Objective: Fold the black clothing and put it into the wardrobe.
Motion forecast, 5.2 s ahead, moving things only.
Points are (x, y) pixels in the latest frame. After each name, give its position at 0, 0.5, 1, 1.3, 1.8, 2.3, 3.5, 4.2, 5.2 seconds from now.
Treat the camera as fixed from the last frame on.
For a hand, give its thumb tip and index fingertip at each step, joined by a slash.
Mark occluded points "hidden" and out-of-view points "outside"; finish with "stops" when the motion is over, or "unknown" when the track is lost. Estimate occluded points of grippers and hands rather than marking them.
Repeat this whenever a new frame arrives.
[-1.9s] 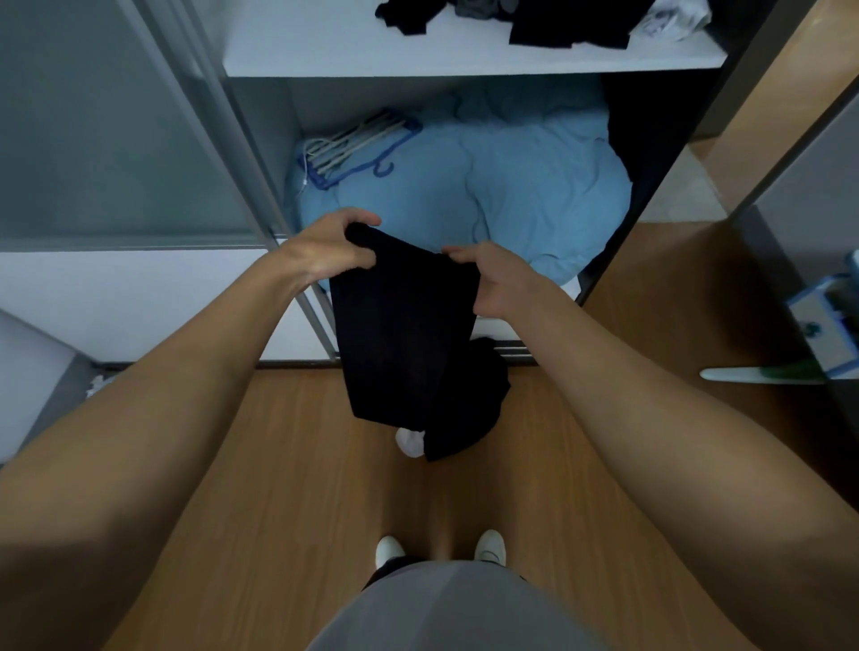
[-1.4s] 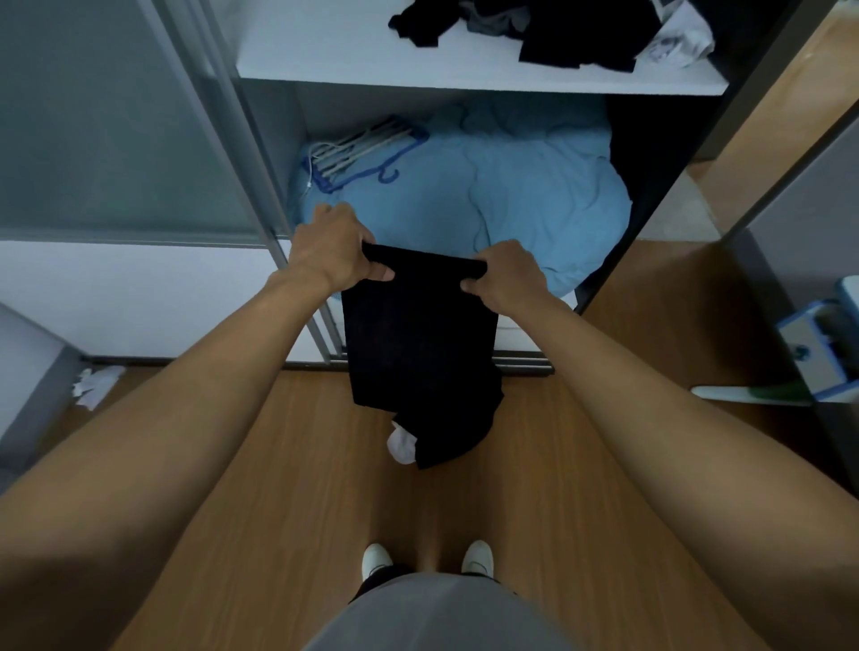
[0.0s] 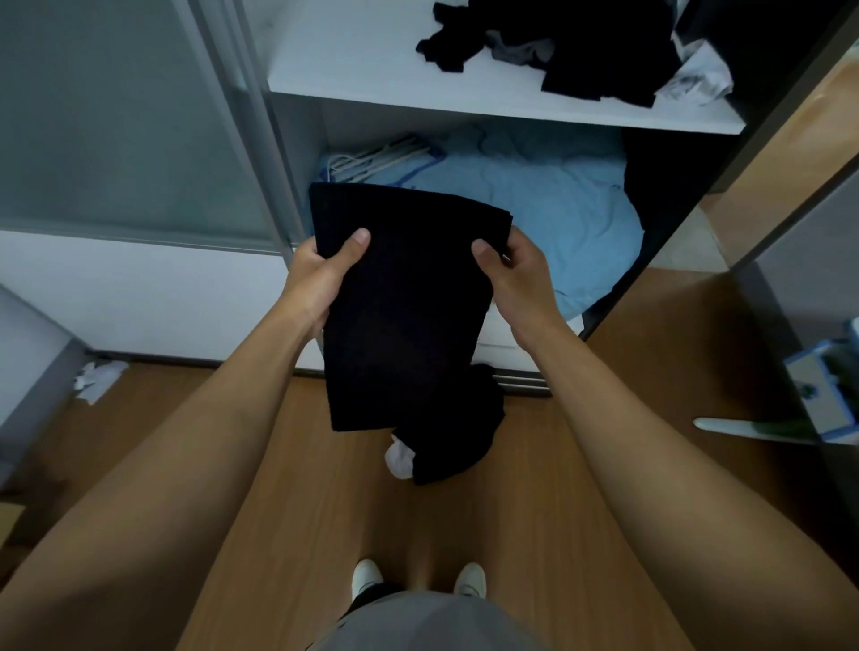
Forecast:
plain black trousers: (405, 302) (436, 297) (437, 304) (446, 309) (478, 321) (405, 360) (433, 181) outside (311, 44)
left hand: (369, 229)/(364, 233) (395, 270)/(389, 255) (413, 241)/(408, 247) (384, 322)/(389, 300) (450, 295)/(450, 284) (372, 293)/(342, 280) (374, 160)/(359, 159) outside (331, 81)/(341, 63)
right hand: (476, 243)/(472, 230) (494, 213)/(488, 215) (482, 296)/(480, 284) (489, 251)/(475, 250) (570, 255)/(537, 266) (462, 302)/(471, 302) (497, 159)/(455, 191) outside (405, 66)/(392, 46)

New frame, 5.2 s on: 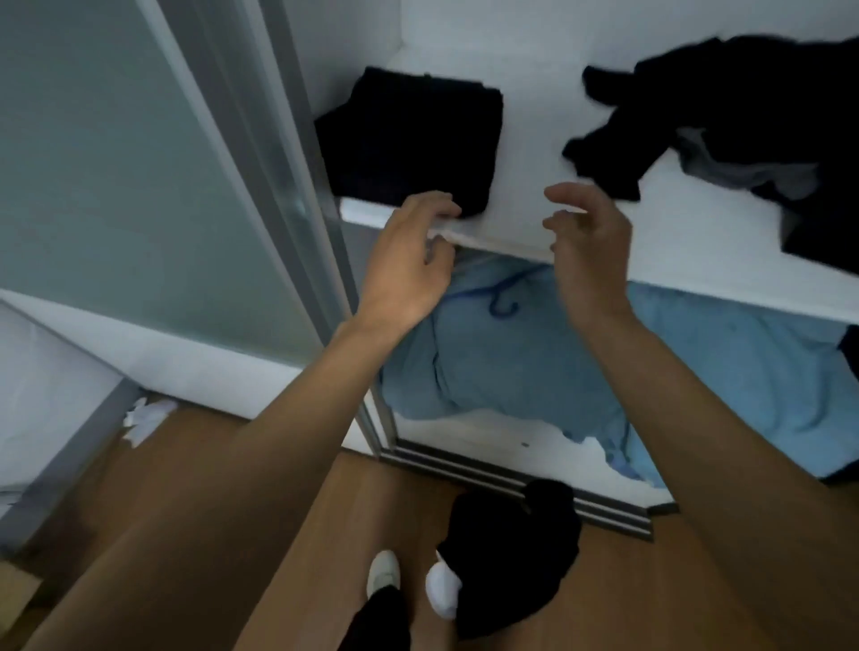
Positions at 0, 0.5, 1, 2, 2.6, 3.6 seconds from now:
black trousers with white lining and stripes: (507, 557) (507, 557) (507, 557) (665, 577) outside outside
left hand: (435, 245)/(455, 214) (472, 579)/(487, 575) (466, 566)/(461, 571) (578, 596)/(580, 593) (493, 638)/outside (394, 627)/(380, 599)
right hand: (564, 225)/(548, 193) (559, 555)/(543, 551) (484, 593)/(507, 592) (850, 570)/(789, 514) outside outside

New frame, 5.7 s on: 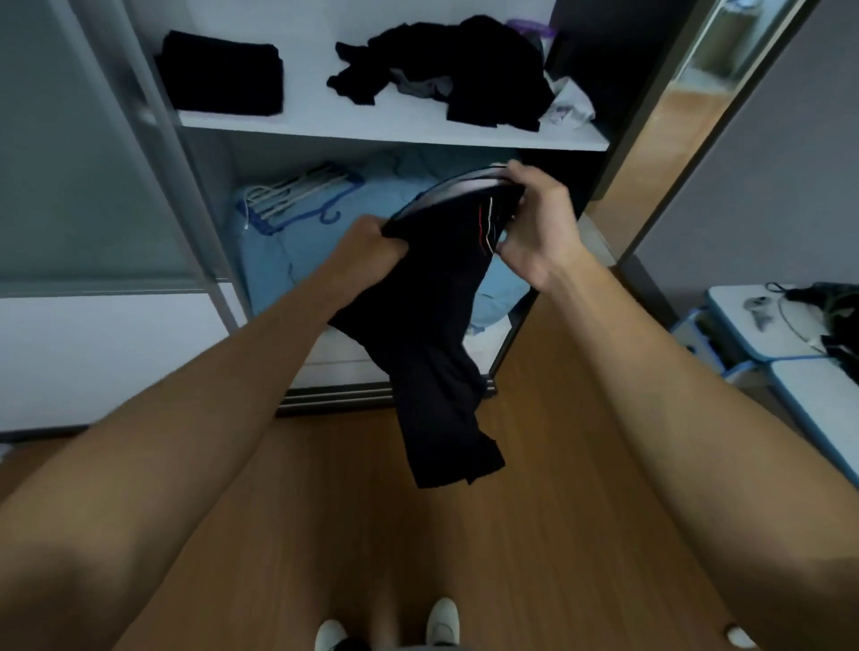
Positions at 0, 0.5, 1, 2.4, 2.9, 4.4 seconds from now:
black trousers with white lining and stripes: (429, 315) (415, 301) (366, 300) (400, 347) (434, 343) (432, 335)
left hand: (400, 253)/(394, 257) (387, 176)/(380, 154) (328, 204)/(337, 189) (295, 291)/(329, 291) (399, 304)/(383, 318) (386, 253)/(406, 259)

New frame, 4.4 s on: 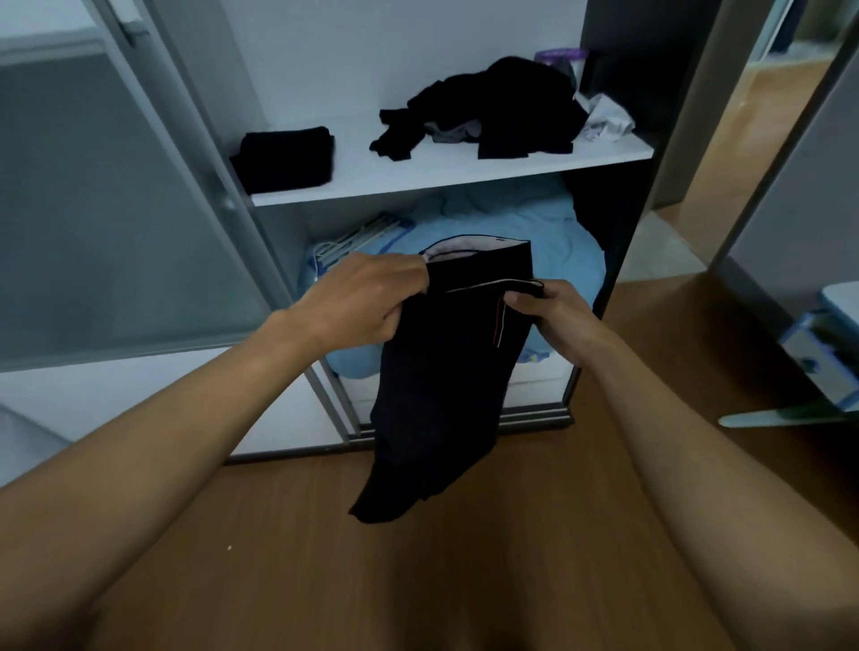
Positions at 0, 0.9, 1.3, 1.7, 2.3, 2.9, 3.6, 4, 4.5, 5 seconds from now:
black trousers with white lining and stripes: (446, 369) (472, 376) (450, 363) (425, 440) (438, 476) (426, 466) (434, 484) (420, 485) (429, 476) (434, 454)
left hand: (385, 298)/(411, 300) (429, 293)/(433, 285) (425, 271)/(424, 271) (393, 392)/(401, 387) (391, 435)/(402, 435) (362, 419)/(387, 430) (386, 426)/(398, 423) (357, 408)/(402, 436) (343, 419)/(377, 412) (401, 396)/(394, 389)
right hand: (503, 297)/(496, 289) (520, 277)/(513, 286) (501, 350)/(504, 332) (485, 343)/(467, 357) (491, 396)/(460, 402) (478, 408)/(454, 408) (478, 421)/(466, 422) (458, 425)/(445, 421) (490, 434)/(470, 424) (480, 434)/(476, 428)

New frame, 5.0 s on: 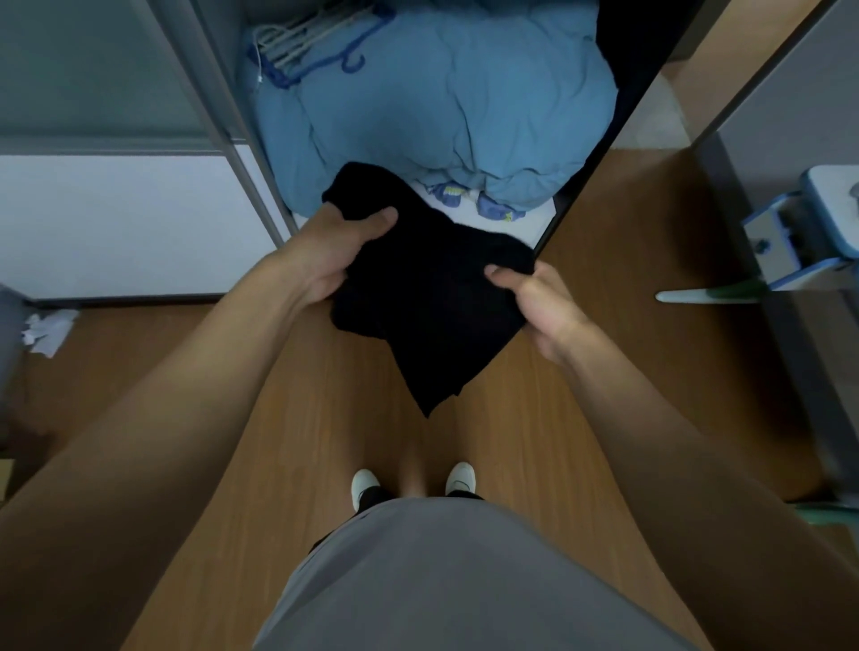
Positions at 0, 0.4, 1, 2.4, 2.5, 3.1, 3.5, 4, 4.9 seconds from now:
black trousers with white lining and stripes: (429, 285) (418, 289) (455, 267) (470, 271) (468, 280) (431, 234) (445, 239) (485, 209) (456, 173)
left hand: (400, 212)/(384, 207) (382, 217)/(398, 218) (405, 211)/(427, 215) (343, 206)/(388, 211) (355, 178)/(405, 215) (401, 166)/(395, 156) (380, 142)/(381, 140) (434, 98)/(423, 53) (364, 142)/(375, 117)
right hand: (485, 266)/(478, 261) (496, 223)/(480, 242) (532, 176)/(506, 180) (550, 148)/(514, 162) (543, 152)/(512, 167) (528, 182)/(514, 187) (542, 146)/(546, 196) (622, 72)/(587, 67) (533, 5)/(511, 10)

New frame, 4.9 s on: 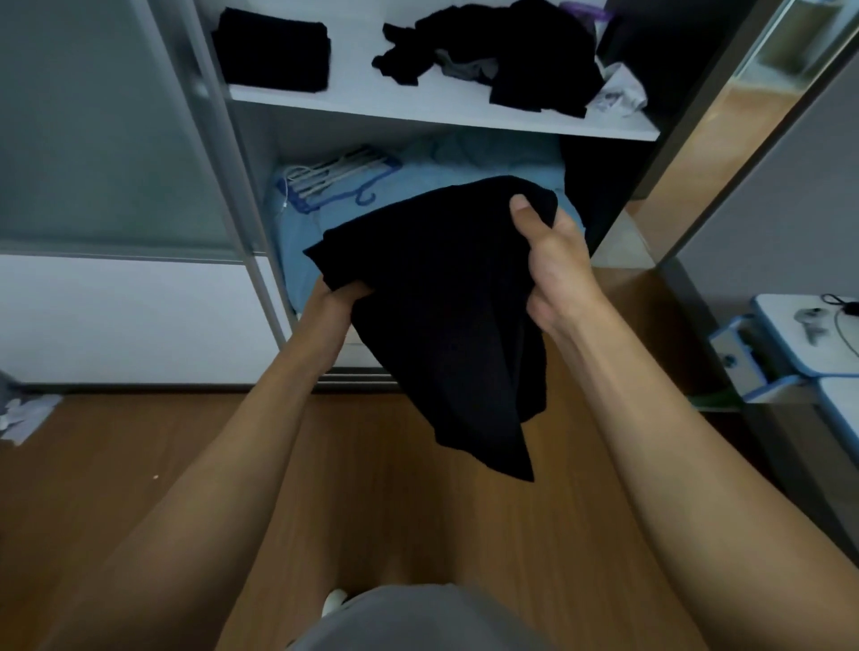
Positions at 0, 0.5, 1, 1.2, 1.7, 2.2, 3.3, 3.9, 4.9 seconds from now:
black trousers with white lining and stripes: (450, 309) (480, 323) (411, 337) (410, 336) (336, 330) (329, 396) (350, 109) outside (256, 40)
left hand: (376, 281)/(386, 264) (422, 294)/(424, 287) (385, 274)/(391, 265) (359, 247)/(359, 242) (290, 235)/(292, 223) (285, 369)/(283, 355) (280, 62)/(239, 58) outside (394, 27)/(395, 20)
right hand: (508, 202)/(492, 202) (548, 209)/(526, 223) (481, 298)/(476, 293) (486, 266)/(478, 266) (376, 307)/(379, 284) (342, 313)/(345, 311) (386, 83)/(393, 80) outside (451, 24)/(440, 16)

